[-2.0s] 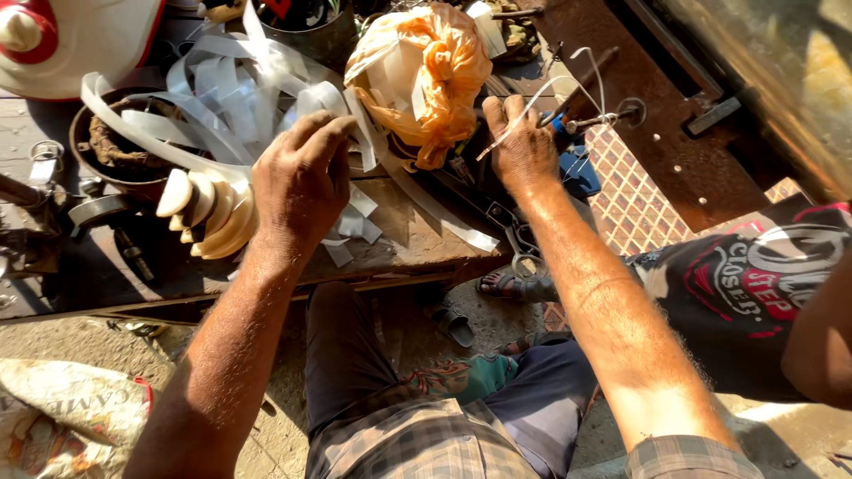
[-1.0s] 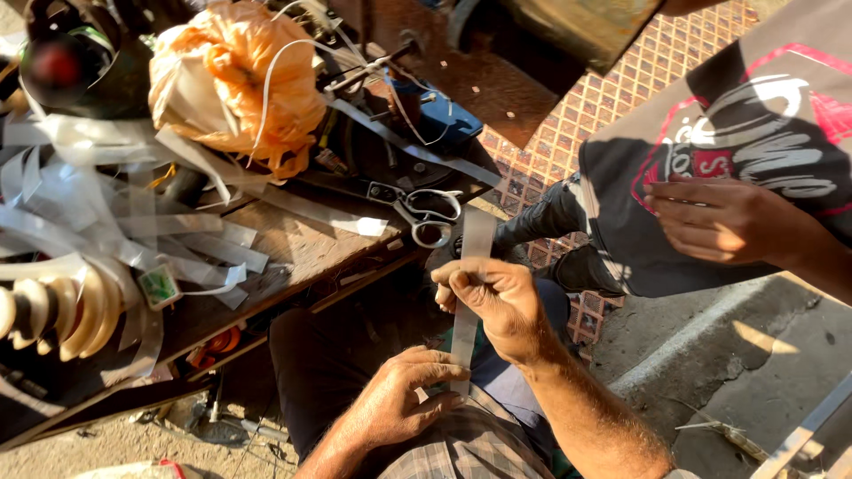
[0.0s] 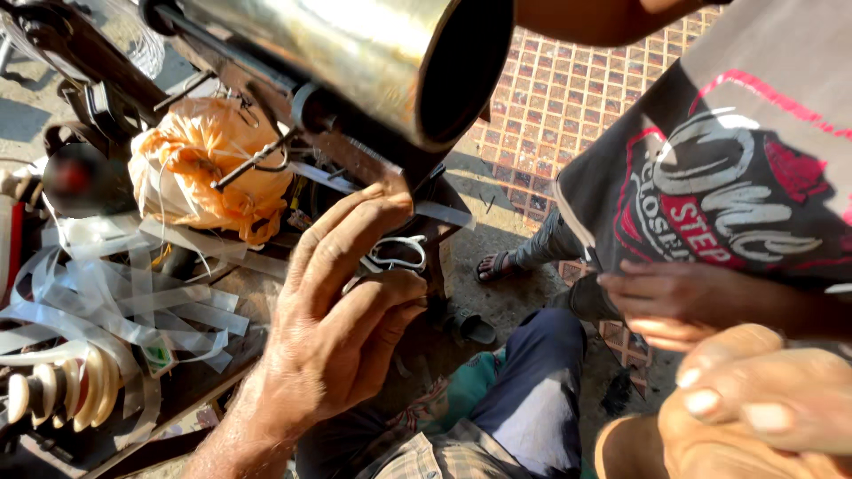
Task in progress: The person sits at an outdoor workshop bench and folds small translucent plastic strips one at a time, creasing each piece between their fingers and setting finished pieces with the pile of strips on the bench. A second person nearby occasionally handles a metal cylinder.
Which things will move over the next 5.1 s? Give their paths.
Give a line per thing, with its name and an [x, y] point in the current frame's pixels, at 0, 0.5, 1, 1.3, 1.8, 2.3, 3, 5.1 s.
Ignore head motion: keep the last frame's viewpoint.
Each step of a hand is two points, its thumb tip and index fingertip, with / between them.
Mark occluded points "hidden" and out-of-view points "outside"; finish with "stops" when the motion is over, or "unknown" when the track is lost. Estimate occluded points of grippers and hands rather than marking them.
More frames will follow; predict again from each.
translucent plastic strip: [414, 374] [398, 331] [376, 270] [369, 275] [353, 278] hidden hidden hidden
left hand: [417, 305]/[406, 284] [397, 223]/[391, 205] [387, 223]/[380, 209] [381, 217]/[375, 206] [372, 220]/[369, 208] [375, 232]/[367, 218] [366, 230]/[366, 220] unknown
right hand: [687, 391]/[720, 357] [556, 318]/[576, 274] [469, 365]/[470, 321] [438, 330]/[454, 243] [410, 181]/[380, 138] [404, 190]/[376, 139] [398, 195]/[357, 126] unknown

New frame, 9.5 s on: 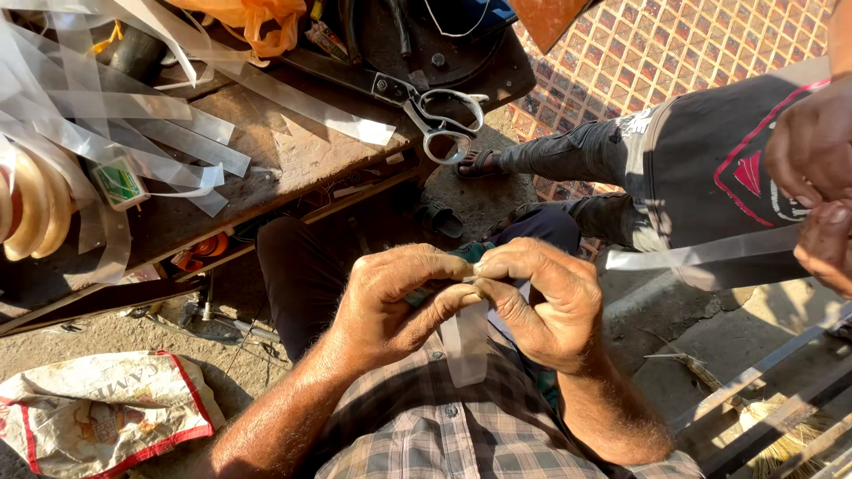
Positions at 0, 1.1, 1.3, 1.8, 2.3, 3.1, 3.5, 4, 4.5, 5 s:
translucent plastic strip: [465, 339] [404, 345] [415, 334] [449, 305] [435, 278] [448, 212] [492, 227] [448, 237] [449, 277] [446, 302]
left hand: [474, 298]/[470, 279] [441, 301]/[444, 294] [438, 286]/[432, 284] [452, 305]/[436, 300] [423, 268]/[410, 260] [452, 360]/[470, 339] [471, 393]/[482, 380] [426, 233]/[409, 174] [438, 264]/[440, 226] [432, 278]/[433, 261]
right hand: [482, 281]/[487, 268] [460, 300]/[455, 286] [451, 286]/[453, 278] [451, 290]/[456, 276] [453, 264]/[454, 264] [467, 256]/[448, 269] [495, 215]/[479, 219] [461, 275]/[455, 273] [463, 253]/[457, 237] [461, 272]/[450, 255]

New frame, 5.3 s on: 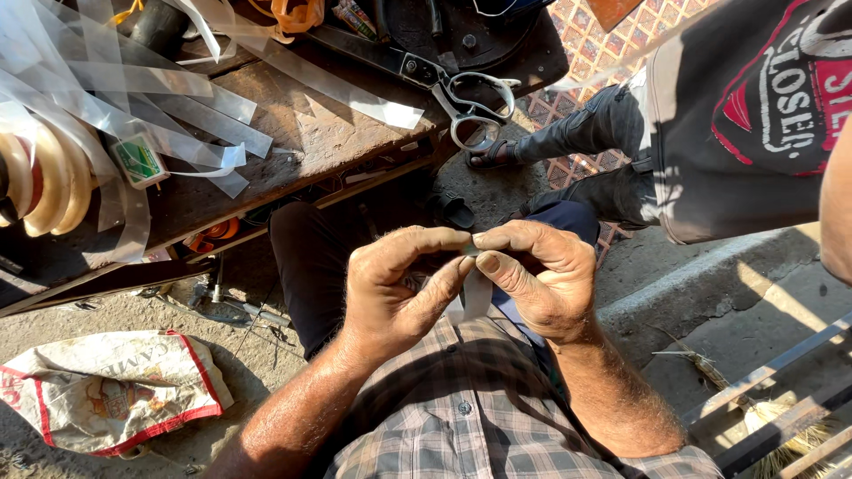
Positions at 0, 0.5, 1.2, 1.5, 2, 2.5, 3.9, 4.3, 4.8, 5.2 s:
translucent plastic strip: [475, 293] [481, 293] [451, 314] [448, 277] [429, 270] [462, 320] [467, 260] [364, 188] outside [420, 33]
left hand: [465, 270]/[463, 244] [468, 278]/[469, 255] [468, 261]/[464, 245] [467, 270]/[458, 257] [446, 264]/[432, 256] [437, 292]/[438, 295] [418, 226]/[423, 220] [301, 158]/[303, 136] [386, 211]/[364, 183] [402, 159]/[383, 119]
right hand: [486, 261]/[482, 244] [487, 267]/[487, 250] [496, 243]/[493, 230] [483, 241]/[486, 228] [477, 231]/[474, 230] [474, 304]/[471, 287] [455, 273]/[452, 239] [461, 214]/[457, 208] outside/[456, 7] [464, 44]/[480, 33]

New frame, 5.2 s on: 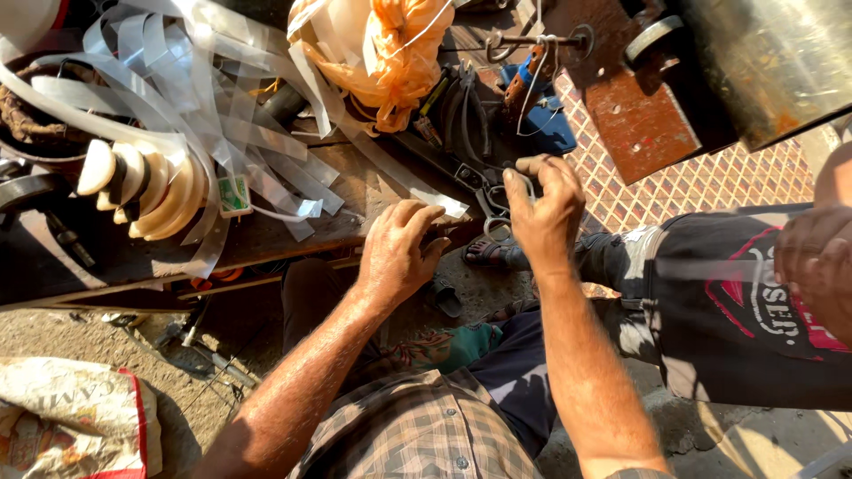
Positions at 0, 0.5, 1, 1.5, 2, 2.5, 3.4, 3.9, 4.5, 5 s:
translucent plastic strip: [397, 170] [386, 165] [506, 258] [507, 331] [472, 332] [488, 350] [486, 363] [481, 365] [416, 297] [452, 369]
left hand: [444, 244]/[438, 212] [462, 224]/[462, 213] [474, 319]/[484, 288] [490, 309]/[492, 287] [465, 313]/[466, 300] [482, 333]/[484, 312] [485, 346]/[484, 324] [476, 344]/[473, 327] [458, 345]/[457, 334] [429, 341]/[431, 342]
right hand: [510, 173]/[522, 169] [511, 275]/[520, 266] [483, 333]/[503, 289] [511, 307]/[509, 295] [486, 314]/[475, 292] [497, 324]/[488, 307] [499, 344]/[496, 324] [489, 342]/[489, 334] [496, 349]/[499, 344] [485, 357]/[484, 339]

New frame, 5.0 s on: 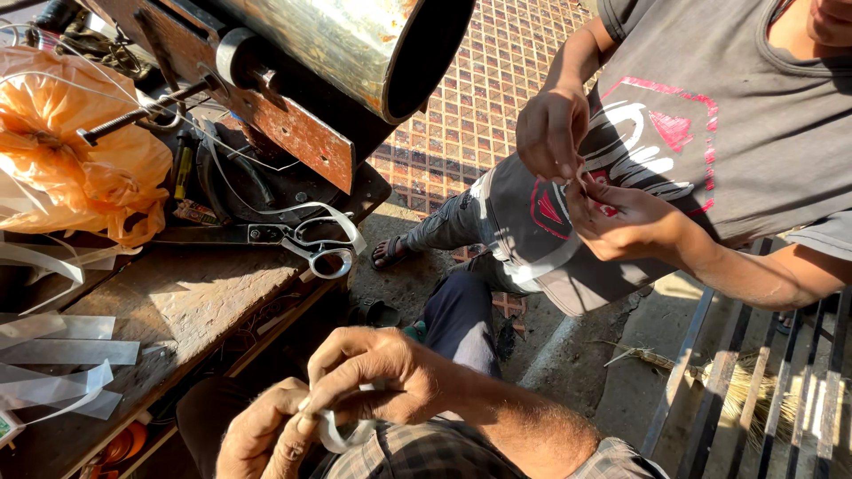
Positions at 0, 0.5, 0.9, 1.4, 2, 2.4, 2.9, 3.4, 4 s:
translucent plastic strip: [338, 434] [347, 440] [332, 406] [300, 440] [366, 315] [360, 349] [314, 328] [339, 385] [358, 409]
left hand: [308, 417]/[315, 413] [333, 414]/[324, 404] [323, 406]/[312, 408] [298, 426]/[296, 396] [394, 451]/[400, 425] [404, 449]/[415, 430] [347, 380]/[339, 355] [344, 377]/[274, 321] [337, 402]/[334, 384]
right hand: [338, 419]/[324, 404] [337, 418]/[333, 401] [341, 402]/[338, 399] [356, 361]/[343, 368] [380, 319]/[372, 308] [366, 345]/[358, 314] [379, 385]/[377, 349] [374, 366]/[359, 343] [365, 380]/[351, 369]

